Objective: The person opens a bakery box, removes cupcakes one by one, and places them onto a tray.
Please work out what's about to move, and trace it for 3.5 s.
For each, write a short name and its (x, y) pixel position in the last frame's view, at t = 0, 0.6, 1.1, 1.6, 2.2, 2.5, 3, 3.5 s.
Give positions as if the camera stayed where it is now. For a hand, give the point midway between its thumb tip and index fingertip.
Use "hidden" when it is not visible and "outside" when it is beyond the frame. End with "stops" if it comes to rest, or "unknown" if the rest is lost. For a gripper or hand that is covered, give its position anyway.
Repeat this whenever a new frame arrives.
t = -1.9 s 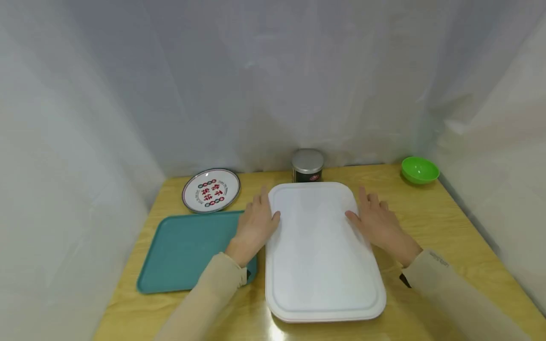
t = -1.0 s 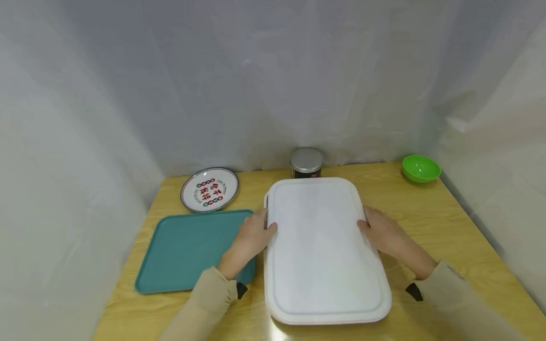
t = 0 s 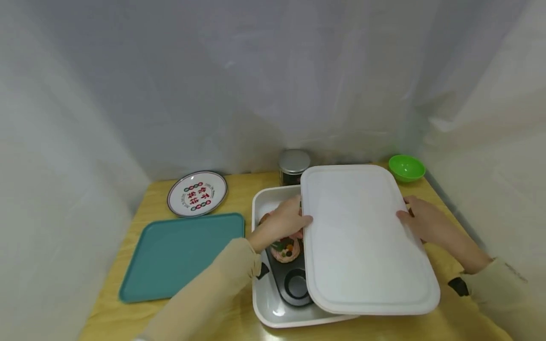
white plastic box lid: hidden (398, 225) (411, 227) (412, 235) (414, 245) (415, 247) stops

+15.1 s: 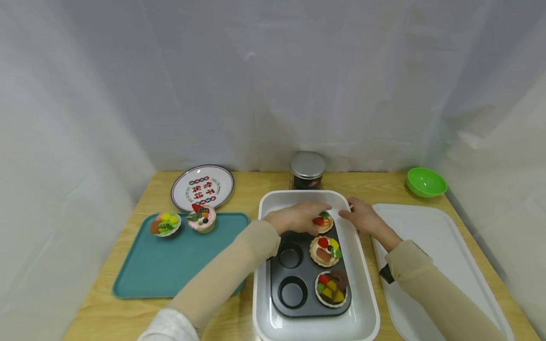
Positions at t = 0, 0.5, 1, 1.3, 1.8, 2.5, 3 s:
cream cupcake with strawberry and leaves: (320, 222) (321, 222) (320, 220) (320, 219) (320, 211) (280, 186) hidden
left hand: (316, 218) (315, 222) (314, 220) (314, 220) (317, 212) (278, 188) unknown

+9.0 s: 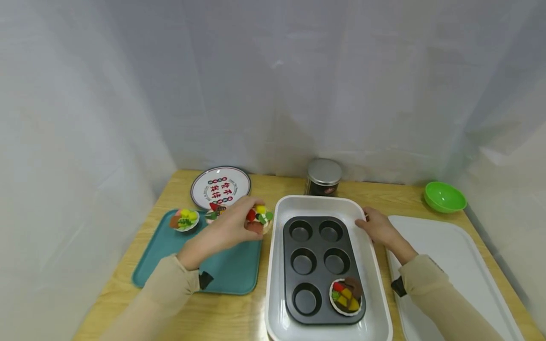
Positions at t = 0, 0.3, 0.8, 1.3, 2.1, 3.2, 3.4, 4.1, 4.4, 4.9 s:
cream cupcake with mixed fruit and wafer: (258, 219) (230, 224) (199, 236) (188, 245) (188, 245) (193, 248) stops
left hand: (258, 217) (232, 222) (203, 233) (192, 240) (192, 240) (289, 215) (327, 238) (349, 284) (346, 294) (340, 298)

